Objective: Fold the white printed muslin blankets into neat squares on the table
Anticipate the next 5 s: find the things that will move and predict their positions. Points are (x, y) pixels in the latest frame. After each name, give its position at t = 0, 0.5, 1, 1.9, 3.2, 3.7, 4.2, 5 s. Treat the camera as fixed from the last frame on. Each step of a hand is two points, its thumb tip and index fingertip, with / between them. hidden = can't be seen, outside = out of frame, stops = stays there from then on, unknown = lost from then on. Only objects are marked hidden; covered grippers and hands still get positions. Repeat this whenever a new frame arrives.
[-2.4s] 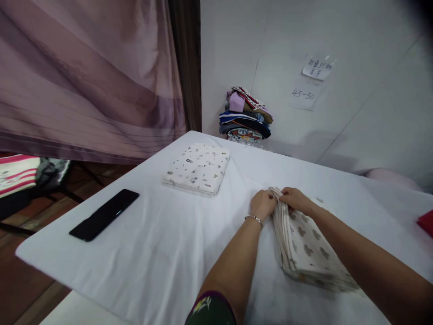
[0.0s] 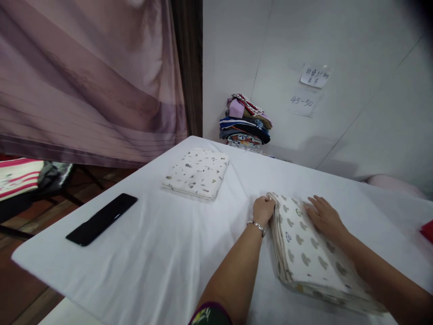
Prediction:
stack of folded white muslin blankets with grey mouse-head print: (312, 247) (311, 248) (310, 247) (314, 242) (322, 250) (322, 249) (318, 244) (312, 247)
left hand: (272, 203)/(273, 205) (272, 199)/(274, 205) (270, 198)/(272, 203) (275, 208)/(274, 206) (282, 227)/(270, 204) unknown
right hand: (306, 207)/(306, 200) (284, 206)/(280, 196) (281, 205)/(278, 196) (287, 237)/(280, 218) (293, 284)/(288, 247) (294, 285)/(285, 251) (290, 246)/(279, 228) (279, 216)/(273, 199)

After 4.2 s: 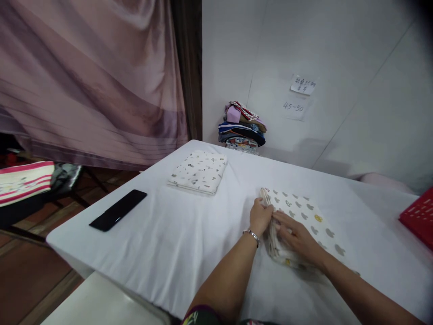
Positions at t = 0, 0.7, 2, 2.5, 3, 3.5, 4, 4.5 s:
left hand: (270, 206)/(262, 199) (268, 208)/(261, 200) (264, 192)/(263, 193) (265, 192)/(265, 190) (265, 193)/(266, 192) (265, 193)/(267, 190) (264, 192)/(265, 192) (260, 191)/(261, 191)
right hand: (277, 227)/(270, 214) (271, 206)/(266, 192) (277, 205)/(271, 188) (278, 205)/(271, 189) (278, 206)/(270, 190) (279, 206)/(270, 189) (275, 205)/(269, 190) (270, 197)/(269, 192)

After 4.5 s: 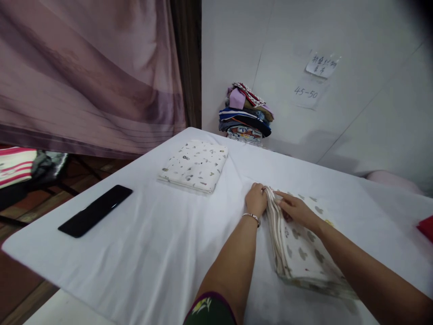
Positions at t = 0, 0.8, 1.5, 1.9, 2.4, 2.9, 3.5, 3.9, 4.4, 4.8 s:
stack of folded white muslin blankets with grey mouse-head print: (306, 239) (306, 236) (306, 237) (310, 237) (311, 238) (310, 237) (318, 236) (319, 236) (319, 231) (319, 233)
left hand: (265, 192)/(266, 191) (264, 191)/(265, 190) (264, 191)/(268, 187) (266, 193)/(270, 189) (266, 192)/(270, 188) (265, 191)/(269, 188) (267, 193)/(272, 191) (264, 193)/(270, 189) (262, 203)/(266, 200) (263, 208)/(266, 204)
right hand: (278, 200)/(275, 193) (279, 202)/(275, 188) (291, 203)/(285, 192) (306, 208)/(304, 197) (283, 237)/(277, 215) (293, 284)/(288, 258) (322, 286)/(317, 265) (319, 283)/(313, 263) (349, 276)/(336, 257) (350, 284)/(336, 265)

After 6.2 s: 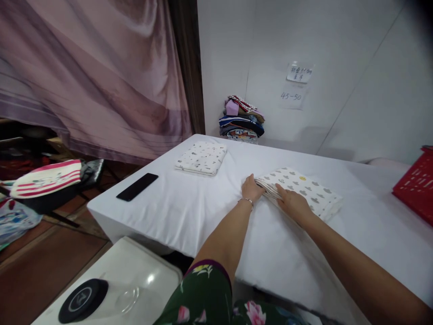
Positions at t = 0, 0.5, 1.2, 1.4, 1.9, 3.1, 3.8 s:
left hand: (265, 189)/(254, 174) (265, 189)/(253, 174) (275, 200)/(278, 202) (275, 200)/(276, 204) (276, 201)/(275, 203) (273, 200)/(271, 201) (258, 192)/(262, 190)
right hand: (280, 199)/(277, 185) (283, 197)/(277, 186) (286, 199)/(277, 185) (286, 199)/(278, 185) (286, 198)/(279, 186) (285, 203)/(277, 190) (289, 208)/(282, 193)

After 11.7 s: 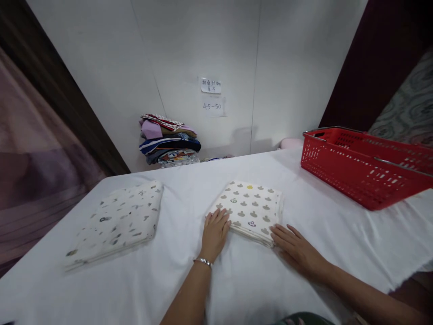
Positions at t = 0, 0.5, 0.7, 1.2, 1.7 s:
stack of folded white muslin blankets with grey mouse-head print: (248, 209) (248, 210) (248, 210) (253, 213) (254, 215)
left hand: (229, 223)/(231, 215) (242, 240)/(246, 222) (239, 235)/(245, 224) (218, 217)/(226, 210) (250, 247)/(250, 236)
right hand: (284, 250)/(271, 236) (292, 202)/(289, 198) (276, 191)/(276, 187) (285, 221)/(282, 213) (284, 229)/(280, 217)

